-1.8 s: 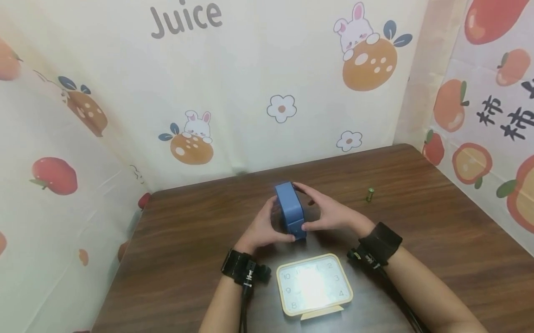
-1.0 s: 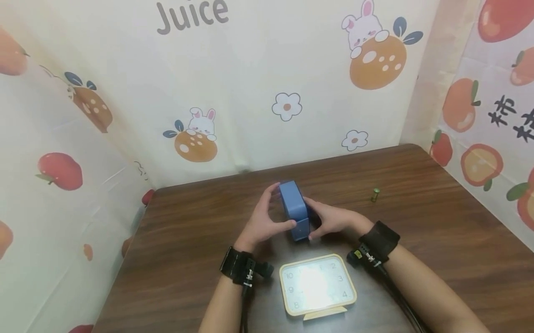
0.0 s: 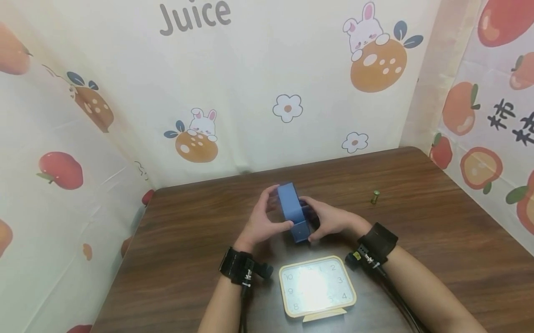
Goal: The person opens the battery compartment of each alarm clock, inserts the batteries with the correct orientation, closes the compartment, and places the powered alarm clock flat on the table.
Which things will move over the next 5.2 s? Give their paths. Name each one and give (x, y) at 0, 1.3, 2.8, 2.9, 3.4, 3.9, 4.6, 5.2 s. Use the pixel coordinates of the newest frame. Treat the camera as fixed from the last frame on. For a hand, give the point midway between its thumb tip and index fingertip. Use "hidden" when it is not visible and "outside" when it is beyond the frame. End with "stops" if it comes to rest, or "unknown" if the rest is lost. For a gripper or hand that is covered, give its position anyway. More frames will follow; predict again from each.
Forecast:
blue alarm clock: (295, 212) (295, 218) (294, 221) stops
left hand: (286, 204) (278, 217) (277, 224) (277, 224) stops

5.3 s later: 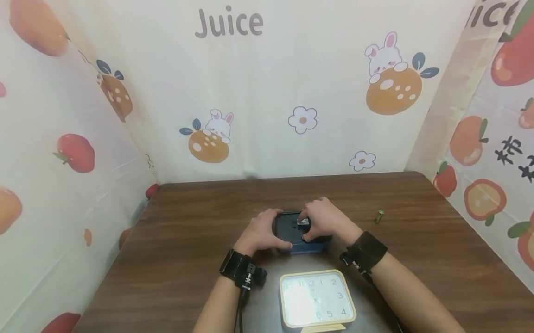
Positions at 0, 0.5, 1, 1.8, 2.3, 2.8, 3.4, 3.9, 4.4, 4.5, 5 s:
black battery cover: (300, 233) (300, 233) (299, 232) (299, 232) (299, 232) (300, 232) (302, 229) (313, 224) (324, 220) (326, 218) (332, 214)

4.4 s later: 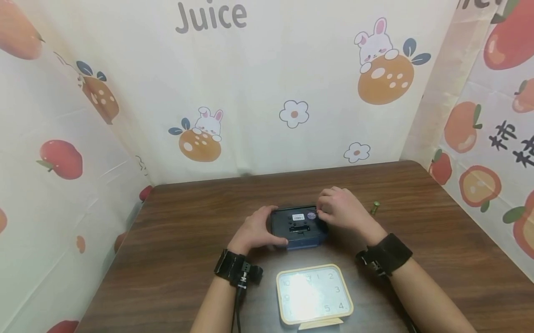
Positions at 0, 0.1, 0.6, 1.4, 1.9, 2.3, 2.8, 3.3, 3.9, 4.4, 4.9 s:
black battery cover: (318, 216) (320, 214) (326, 208) (330, 213) (331, 214) (331, 213) (332, 214) (337, 215) stops
right hand: (320, 213) (321, 211) (330, 206) (337, 212) (339, 216) (339, 217) (339, 217) (340, 204) (364, 196) (374, 207) (380, 209)

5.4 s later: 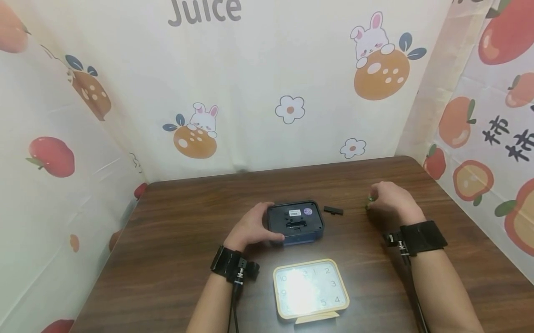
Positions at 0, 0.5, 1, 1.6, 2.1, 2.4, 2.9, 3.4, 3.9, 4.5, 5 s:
green battery: (370, 199) (369, 192) (367, 184) (361, 180) (354, 180) (348, 183) (341, 186) (329, 192) (321, 197) (313, 203) (307, 211)
right hand: (373, 206) (372, 197) (368, 187) (362, 181) (354, 183) (349, 186) (341, 190) (329, 195) (321, 201) (314, 207) (307, 214)

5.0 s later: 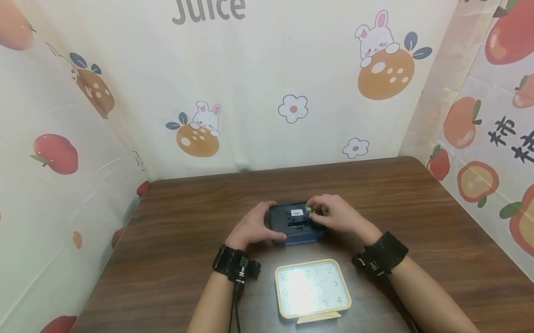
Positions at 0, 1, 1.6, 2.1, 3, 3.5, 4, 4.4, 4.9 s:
green battery: (310, 211) (303, 220) (303, 221) (301, 221) (300, 221) stops
right hand: (309, 213) (304, 222) (303, 223) (302, 221) (301, 224) (298, 227) (297, 232) stops

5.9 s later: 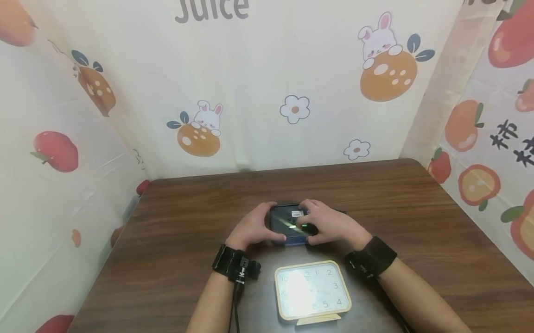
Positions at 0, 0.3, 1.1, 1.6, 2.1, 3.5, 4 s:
right hand: (303, 234) (301, 235) (305, 215) (318, 210) (333, 210) (337, 217) (338, 211)

